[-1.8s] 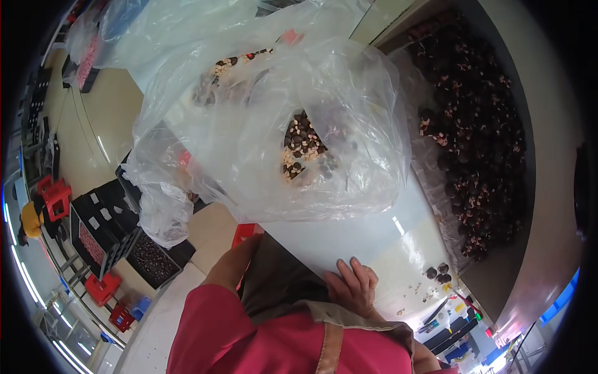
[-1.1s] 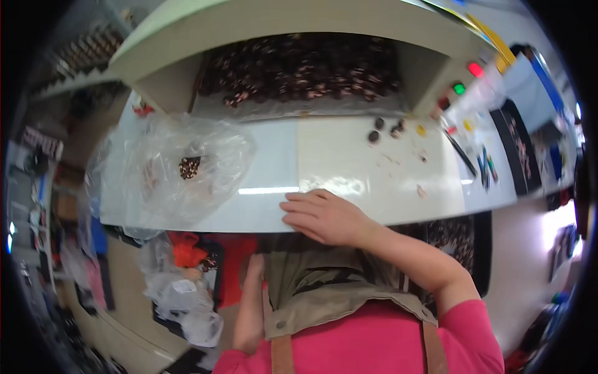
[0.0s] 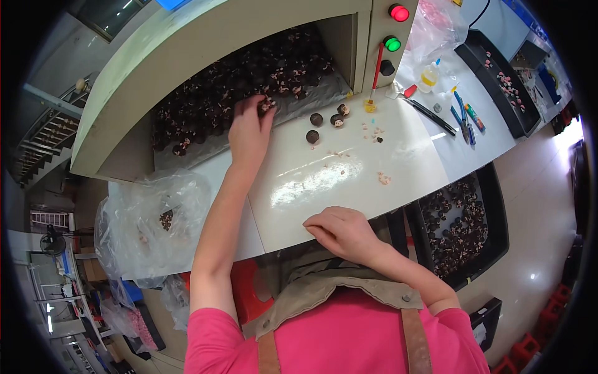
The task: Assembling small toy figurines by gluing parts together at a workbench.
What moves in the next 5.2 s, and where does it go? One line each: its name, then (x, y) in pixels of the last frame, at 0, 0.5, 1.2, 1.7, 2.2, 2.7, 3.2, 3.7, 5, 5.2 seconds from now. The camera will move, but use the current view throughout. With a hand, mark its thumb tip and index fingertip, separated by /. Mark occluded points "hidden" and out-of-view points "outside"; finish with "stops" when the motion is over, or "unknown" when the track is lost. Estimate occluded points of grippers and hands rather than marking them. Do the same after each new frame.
small brown monkey figurine with red bib: (266, 105) (272, 202) (270, 209) (272, 210) (270, 211) (261, 217) (321, 238) (328, 239) (326, 249) (324, 252)
handful of brown figurines: (327, 122) (323, 124) (320, 84) (297, 89) (302, 93) hidden hidden hidden hidden hidden
small brown monkey figurine: hidden hidden hidden (263, 120) (276, 157) hidden hidden hidden hidden hidden
left hand: (269, 112)/(259, 101) (275, 210)/(268, 197) (277, 215)/(270, 201) (278, 216)/(272, 202) (278, 215)/(271, 201) (264, 222)/(258, 205) (309, 239)/(317, 221) (314, 235)/(324, 221) (320, 250)/(324, 231) (316, 248)/(324, 233)
right hand: (315, 230)/(313, 226) (312, 140)/(320, 110) (304, 90)/(309, 77) (297, 94)/(296, 77) (275, 148)/(269, 131) (277, 136)/(273, 110) (332, 255)/(335, 236) (335, 257)/(339, 239) (334, 263)/(339, 250) (332, 268)/(335, 254)

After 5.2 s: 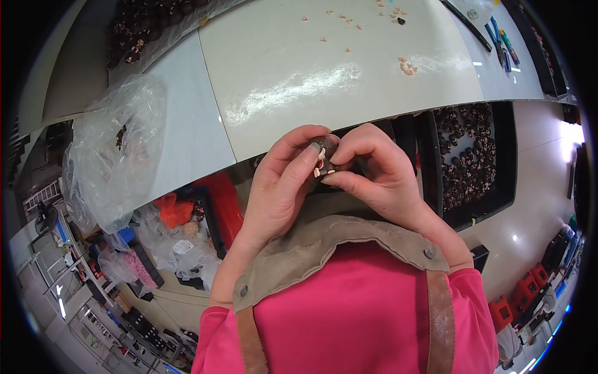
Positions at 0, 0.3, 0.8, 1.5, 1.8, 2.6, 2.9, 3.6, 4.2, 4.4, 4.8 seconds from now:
small brown monkey figurine with red bib: (324, 156) (323, 156) (322, 156) (318, 156) (318, 155) (323, 159) (327, 163) (329, 154) (313, 152) (292, 150) (290, 163)
white glue bottle with yellow needle tip: (480, 13) (480, 13) (480, 13) (480, 13) (480, 13) (480, 13) (480, 13) (480, 13) (480, 13) (479, 8) (493, 80)
left hand: (311, 149)/(323, 127) (305, 147)/(319, 127) (299, 151)/(314, 125) (302, 153)/(311, 128) (300, 155)/(307, 126) (304, 149)/(304, 116) (310, 154)/(304, 118) (334, 172)/(335, 120) (324, 167)/(317, 116) (302, 163)/(300, 113) (288, 176)/(300, 127)
right hand: (334, 183)/(341, 161) (332, 181)/(342, 157) (332, 179)/(342, 155) (328, 181)/(340, 157) (326, 179)/(340, 154) (321, 190)/(319, 131) (327, 189)/(316, 144) (337, 177)/(330, 129) (480, 14)/(495, 15) (472, 8)/(480, 18) (476, 85)/(483, 59)

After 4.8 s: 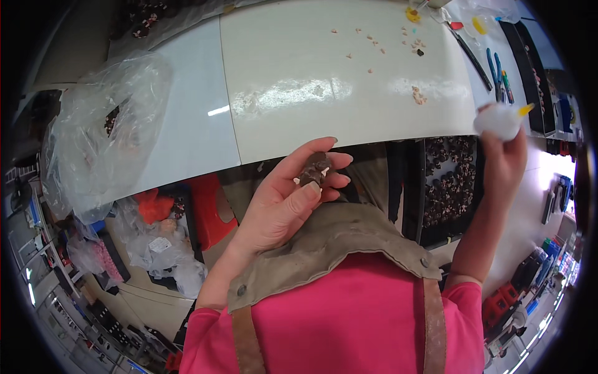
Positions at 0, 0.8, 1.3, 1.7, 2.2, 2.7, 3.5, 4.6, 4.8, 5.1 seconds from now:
small brown monkey figurine with red bib: (314, 171) (319, 171) (323, 173) (325, 174) (331, 179) (334, 183) (334, 183) (343, 182) stops
white glue bottle with yellow needle tip: (498, 122) (421, 191) (417, 187) (417, 188) (423, 194) (423, 197) stops
left hand: (318, 185)/(322, 136) (319, 187)/(328, 142) (315, 183)/(338, 147) (316, 183)/(338, 151) (326, 185)/(345, 156) (326, 189)/(349, 159) (338, 200)/(344, 153) (355, 206)/(342, 155) stops
right hand: (483, 124)/(492, 102) (407, 221)/(427, 178) (403, 215)/(424, 177) (402, 212)/(423, 178) (409, 220)/(435, 180) unknown

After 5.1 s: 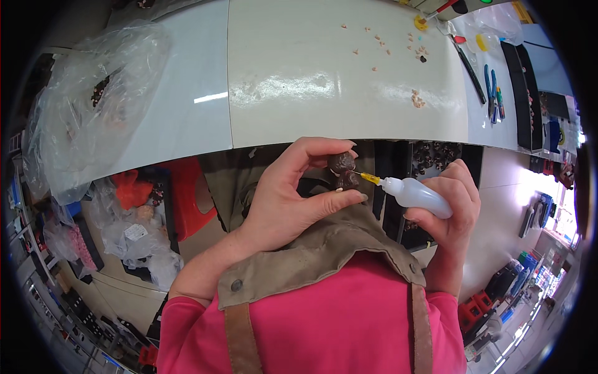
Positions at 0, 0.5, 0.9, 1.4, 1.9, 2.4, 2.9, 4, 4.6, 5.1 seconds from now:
small brown monkey figurine with red bib: (344, 172) (344, 157) (346, 138) (352, 109) (363, 104) (359, 102) (360, 103) (363, 100) stops
white glue bottle with yellow needle tip: (418, 196) (440, 186) (478, 71) (466, 64) stops
left hand: (350, 201)/(346, 146) (349, 189)/(350, 132) (335, 131)/(356, 114) (340, 88)/(364, 96) (349, 77)/(354, 72) (355, 73)/(357, 84) (355, 75)/(357, 86) (356, 72)/(362, 87) (357, 70)/(367, 88) (358, 71)/(369, 89)
right hand: (398, 223)/(427, 183) (422, 212)/(437, 176) (469, 67)/(474, 62) (393, 131)/(440, 93) (357, 114)/(387, 93) (353, 113)/(379, 96) stops

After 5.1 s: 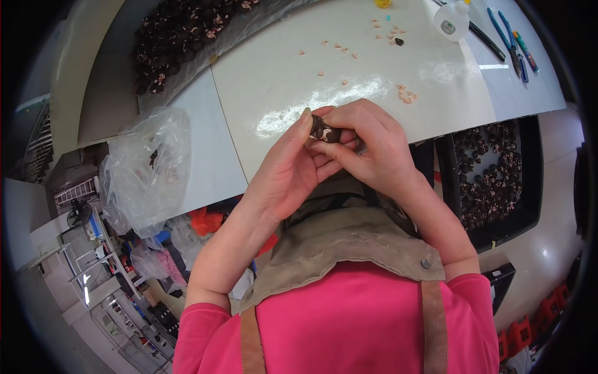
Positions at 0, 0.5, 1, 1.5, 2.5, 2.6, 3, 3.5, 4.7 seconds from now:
right hand: (323, 145)/(332, 124) (324, 145)/(333, 122) (325, 144)/(333, 123) (329, 144)/(338, 120) (326, 141)/(332, 122) (326, 141)/(331, 122) (315, 151)/(330, 130) (315, 157)/(338, 132) (309, 173)/(336, 142)

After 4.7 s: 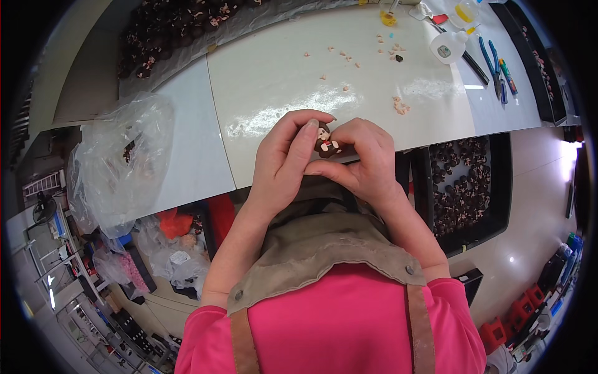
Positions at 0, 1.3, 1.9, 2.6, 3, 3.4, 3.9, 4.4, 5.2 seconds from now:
small brown monkey figurine with red bib: (325, 140) (415, 178) hidden hidden hidden hidden hidden hidden hidden
small brown monkey figurine with red bib: hidden hidden hidden (234, 44) (307, 153) (319, 170) (321, 177) (315, 181) (322, 187)
left hand: (312, 127)/(328, 120) (272, 115)/(276, 94) (172, 5)/outside (216, 62)/(214, 53) (302, 179)/(291, 153) (314, 196)/(303, 145) (305, 190)/(308, 151) (296, 186)/(305, 156) (303, 187)/(311, 160)
right hand: (306, 170)/(336, 143) (414, 183)/(421, 174) (444, 189)/(447, 187) (360, 175)/(363, 148) (325, 175)/(326, 145) (338, 187)/(337, 166) (334, 198)/(337, 176) (332, 199)/(332, 177) (325, 211)/(336, 178)

